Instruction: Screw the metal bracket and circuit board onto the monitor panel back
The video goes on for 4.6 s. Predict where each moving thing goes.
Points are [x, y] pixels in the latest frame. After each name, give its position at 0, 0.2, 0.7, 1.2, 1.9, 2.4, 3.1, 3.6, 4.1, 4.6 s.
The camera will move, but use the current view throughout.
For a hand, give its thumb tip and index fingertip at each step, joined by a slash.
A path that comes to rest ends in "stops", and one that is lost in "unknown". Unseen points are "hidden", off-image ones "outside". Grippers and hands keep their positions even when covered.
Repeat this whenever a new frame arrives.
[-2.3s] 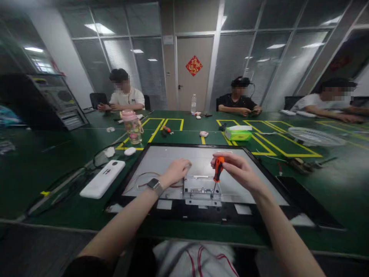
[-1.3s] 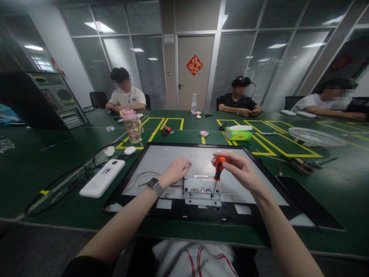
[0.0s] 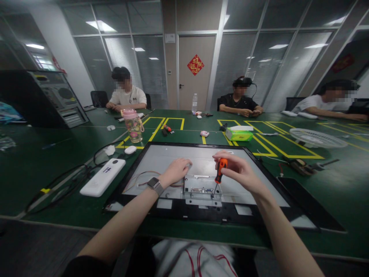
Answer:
orange and black screwdriver: [219, 174] [218, 174] [220, 174] [218, 175] [212, 166] [204, 171] [199, 179] [200, 177] [202, 179] [200, 175]
right hand: [221, 170]/[213, 160] [221, 169]/[212, 155] [220, 169]/[215, 161] [224, 167]/[215, 161] [218, 158]/[217, 147] [206, 167]/[205, 154] [208, 169]/[197, 170] [209, 168]/[200, 169] [207, 172]/[203, 170] [200, 172]/[199, 162]

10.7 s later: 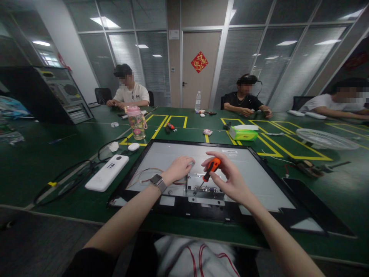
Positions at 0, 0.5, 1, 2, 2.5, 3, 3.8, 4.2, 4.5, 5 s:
orange and black screwdriver: [209, 172] [208, 173] [209, 172] [206, 173] [205, 173] [206, 171] [206, 173] [210, 169] [223, 168] [219, 170]
right hand: [210, 172]/[206, 155] [209, 172]/[205, 154] [209, 173]/[205, 157] [207, 176]/[203, 159] [210, 172]/[203, 155] [208, 170]/[205, 153] [210, 172]/[205, 156] [213, 168]/[213, 150] [221, 163]/[220, 152] [214, 166]/[212, 156]

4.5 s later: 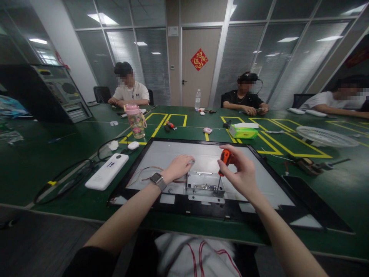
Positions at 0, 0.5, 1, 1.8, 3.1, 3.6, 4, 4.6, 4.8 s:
orange and black screwdriver: [223, 166] [218, 168] [219, 167] [221, 167] [239, 160] hidden hidden hidden hidden
metal bracket with circuit board: [205, 188] [205, 188] [205, 188] [205, 188] [205, 188] [205, 188] [204, 187] [205, 176] [203, 176]
left hand: [189, 164]/[194, 163] [189, 164]/[194, 163] [189, 164]/[194, 163] [189, 164]/[194, 163] [186, 166]/[189, 166] [186, 189]/[190, 173] [187, 192]/[188, 175] [187, 179]/[189, 167] [188, 178]/[192, 166]
right hand: [220, 161]/[220, 150] [214, 164]/[212, 154] [215, 164]/[212, 154] [219, 162]/[215, 155] [237, 161]/[230, 158] [220, 179]/[218, 166] [220, 194]/[213, 177] [220, 181]/[212, 167] [219, 182]/[212, 167]

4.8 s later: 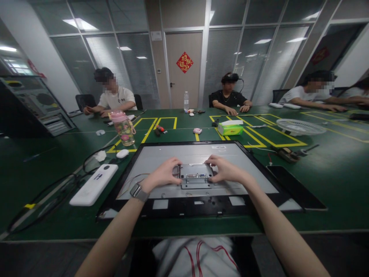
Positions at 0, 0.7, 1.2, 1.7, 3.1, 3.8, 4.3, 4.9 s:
metal bracket with circuit board: [195, 176] [195, 176] [197, 186] stops
left hand: [181, 181]/[184, 168] [183, 183]/[183, 168] [181, 193]/[182, 175] [180, 192]/[181, 175] [182, 193]/[187, 195] [181, 207]/[189, 197] [187, 201]/[189, 197] [209, 203]/[211, 194]
right hand: [211, 181]/[203, 166] [213, 180]/[208, 166] [215, 191]/[208, 176] [216, 190]/[211, 177] [211, 191]/[217, 192] stops

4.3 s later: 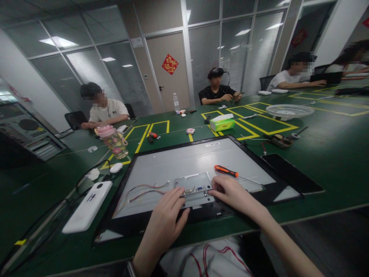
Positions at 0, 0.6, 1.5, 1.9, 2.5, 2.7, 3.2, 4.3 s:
orange and black screwdriver: [234, 174] [234, 174] [184, 185] [187, 170] [195, 173] [196, 173] [197, 174] [196, 177]
metal bracket with circuit board: [194, 189] [194, 187] [189, 193] [197, 191] [197, 191] [197, 190] [197, 190] [201, 192]
left hand: [185, 208]/[187, 203] [208, 206]/[210, 195] [180, 184]/[180, 174] [189, 166]/[178, 150] [199, 171]/[190, 155] [200, 173]/[191, 157] [202, 174]/[194, 158] [198, 173]/[200, 169]
right hand: [210, 191]/[216, 193] [208, 190]/[214, 192] [191, 189]/[183, 190] [216, 186]/[213, 180] [211, 190]/[209, 184] stops

